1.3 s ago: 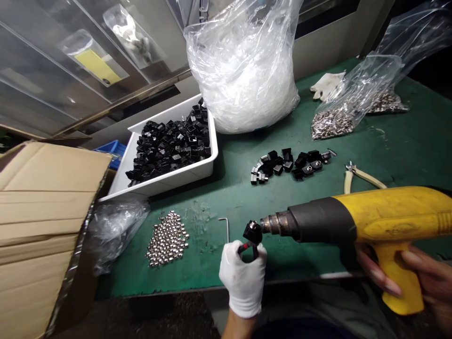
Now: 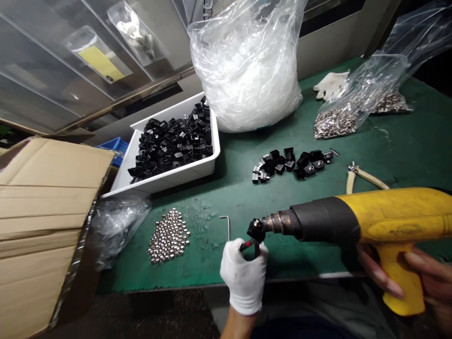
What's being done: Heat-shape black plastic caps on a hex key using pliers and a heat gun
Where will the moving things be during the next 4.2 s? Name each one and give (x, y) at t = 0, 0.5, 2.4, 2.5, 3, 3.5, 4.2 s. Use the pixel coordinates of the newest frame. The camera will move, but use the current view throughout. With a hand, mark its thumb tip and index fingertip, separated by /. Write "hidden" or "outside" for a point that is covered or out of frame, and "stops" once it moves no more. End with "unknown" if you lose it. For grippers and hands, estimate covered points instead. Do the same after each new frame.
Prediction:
yellow heat gun: (379, 218) (379, 219) outside outside outside stops
red and black pliers: (251, 245) (253, 244) hidden hidden (266, 238) (283, 253) (310, 245)
black plastic cap: (256, 230) (259, 228) hidden hidden (259, 212) (277, 221) (289, 226)
small metal insert: (256, 223) (259, 222) hidden hidden (259, 206) (278, 215) (286, 221)
right hand: (401, 252)/(372, 254) (402, 251)/(372, 257) outside outside unknown

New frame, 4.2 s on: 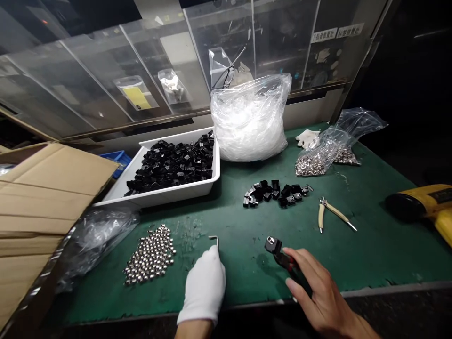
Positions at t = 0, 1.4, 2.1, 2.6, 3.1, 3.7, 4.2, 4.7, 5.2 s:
red and black pliers: (289, 263) (284, 290) (295, 302) (299, 301) (297, 323) (284, 321) (297, 318) (311, 299) (305, 275)
black plastic cap: (273, 246) (264, 273) (274, 287) (275, 285) (276, 296) (272, 288) (281, 287) (288, 283) (285, 263)
silver hex key: (217, 244) (231, 277) (230, 281) (235, 277) (231, 275) (222, 270) (231, 270) (242, 279) (257, 267)
small metal insert: (270, 241) (258, 269) (269, 282) (269, 281) (270, 292) (266, 285) (274, 282) (284, 277) (281, 258)
left hand: (214, 262)/(217, 255) (243, 291)/(250, 283) (252, 305)/(263, 312) (259, 299)/(264, 327) (257, 304)/outside (254, 299)/(266, 324) (261, 295)/(267, 321) (269, 284)/(270, 308) (272, 268)/(267, 271)
right hand: (292, 281)/(285, 251) (290, 311)/(275, 283) (301, 320)/(287, 299) (313, 317)/(297, 307) outside outside (299, 338)/(299, 336) (325, 316)/(323, 312) (320, 287)/(320, 283)

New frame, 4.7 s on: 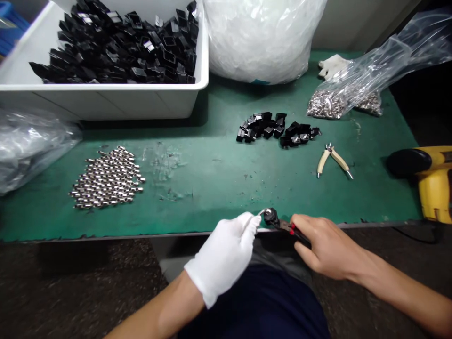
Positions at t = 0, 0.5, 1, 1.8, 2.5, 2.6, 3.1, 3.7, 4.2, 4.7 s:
red and black pliers: (291, 230) (289, 211) (290, 209) (296, 221) (282, 231) (281, 236) (289, 236) (288, 215) (288, 223) (291, 225)
black plastic cap: (270, 217) (270, 200) (270, 202) (275, 205) (272, 207) (270, 210) (267, 217) (267, 208) (268, 209) (268, 213)
silver hex key: (258, 216) (258, 197) (258, 196) (259, 200) (257, 206) (256, 210) (252, 213) (254, 202) (253, 201) (251, 208)
small metal insert: (268, 212) (267, 196) (266, 196) (270, 200) (267, 201) (265, 204) (263, 211) (263, 201) (265, 201) (263, 207)
left hand: (256, 217)/(253, 237) (258, 204)/(250, 206) (258, 204)/(246, 203) (259, 206)/(252, 215) (255, 216)/(258, 235) (253, 218)/(257, 237) (253, 225)/(259, 216) (256, 209)/(251, 210) (252, 206)/(258, 210) (251, 214)/(254, 228)
right hand: (300, 241)/(301, 240) (301, 221)/(303, 218) (303, 218)/(303, 214) (303, 235)/(310, 232) (281, 255)/(279, 250) (280, 258)/(279, 252) (297, 252)/(303, 251) (300, 225)/(304, 221) (295, 236)/(300, 235) (302, 236)/(299, 232)

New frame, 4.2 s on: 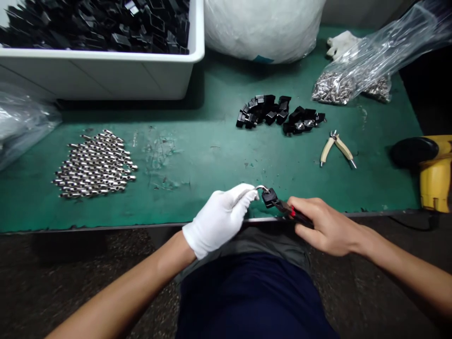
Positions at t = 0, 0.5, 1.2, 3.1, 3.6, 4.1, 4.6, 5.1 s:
red and black pliers: (290, 212) (292, 214) (294, 214) (174, 48) (244, 208) (237, 201) (234, 191) (257, 197)
silver hex key: (255, 189) (253, 197) (249, 205) hidden (200, 210) (199, 208) (201, 207) (211, 195)
small metal insert: (266, 190) (264, 196) (253, 195) hidden (204, 201) (210, 201) (209, 200) (220, 188)
left hand: (254, 195)/(260, 199) (253, 203)/(255, 217) (247, 206)/(248, 226) unknown
right hand: (297, 225)/(302, 224) (304, 225)/(301, 221) (303, 227)/(297, 220) (174, 68)/(187, 57) (250, 220)/(243, 201) (244, 211)/(240, 195) (242, 200)/(240, 184) (258, 210)/(256, 201)

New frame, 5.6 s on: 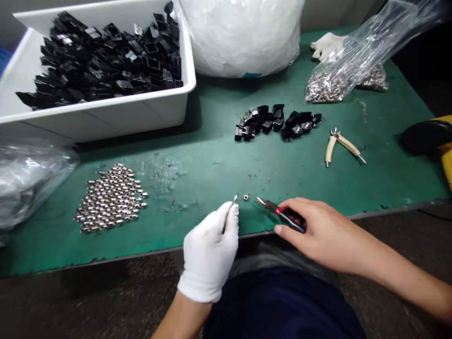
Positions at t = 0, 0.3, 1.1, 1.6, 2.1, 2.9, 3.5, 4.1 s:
red and black pliers: (278, 211) (273, 212) (263, 201) (260, 202) (253, 204) (258, 201) (268, 203) (273, 214)
silver hex key: (230, 209) (228, 185) (228, 186) (226, 186) (224, 187) (224, 187) (220, 189) (210, 196)
small metal insert: (246, 197) (246, 197) (246, 197) (244, 199) (242, 202) (244, 202) (251, 196) (263, 188)
left hand: (235, 213)/(232, 202) (225, 193)/(223, 188) (223, 194)/(222, 189) (222, 194)/(221, 191) (222, 195)/(222, 191) (223, 196)/(222, 190) (221, 197)/(214, 180) (280, 236)/(275, 218)
right hand: (281, 224)/(281, 219) (275, 219)/(284, 238) (275, 215)/(283, 208) (282, 220)/(281, 214) (270, 213)/(275, 218) (275, 214)/(281, 215) (270, 211)/(278, 213) (279, 223)/(265, 232)

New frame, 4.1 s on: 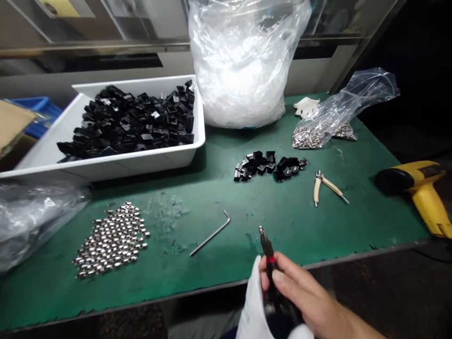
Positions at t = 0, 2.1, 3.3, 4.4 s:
red and black pliers: (270, 259) (256, 294) (240, 289) (243, 292)
small metal insert: (261, 229) (263, 257) (251, 261) (255, 260)
cream-handled cutters: (323, 184) (324, 183) (256, 240) (280, 271)
left hand: (279, 282)/(274, 260) (258, 297)/(261, 295) (241, 292)/(247, 295) (248, 298)/(238, 296)
right hand: (275, 270)/(263, 278) (313, 195)/(334, 183) (263, 252)/(254, 237) (275, 286)/(269, 281)

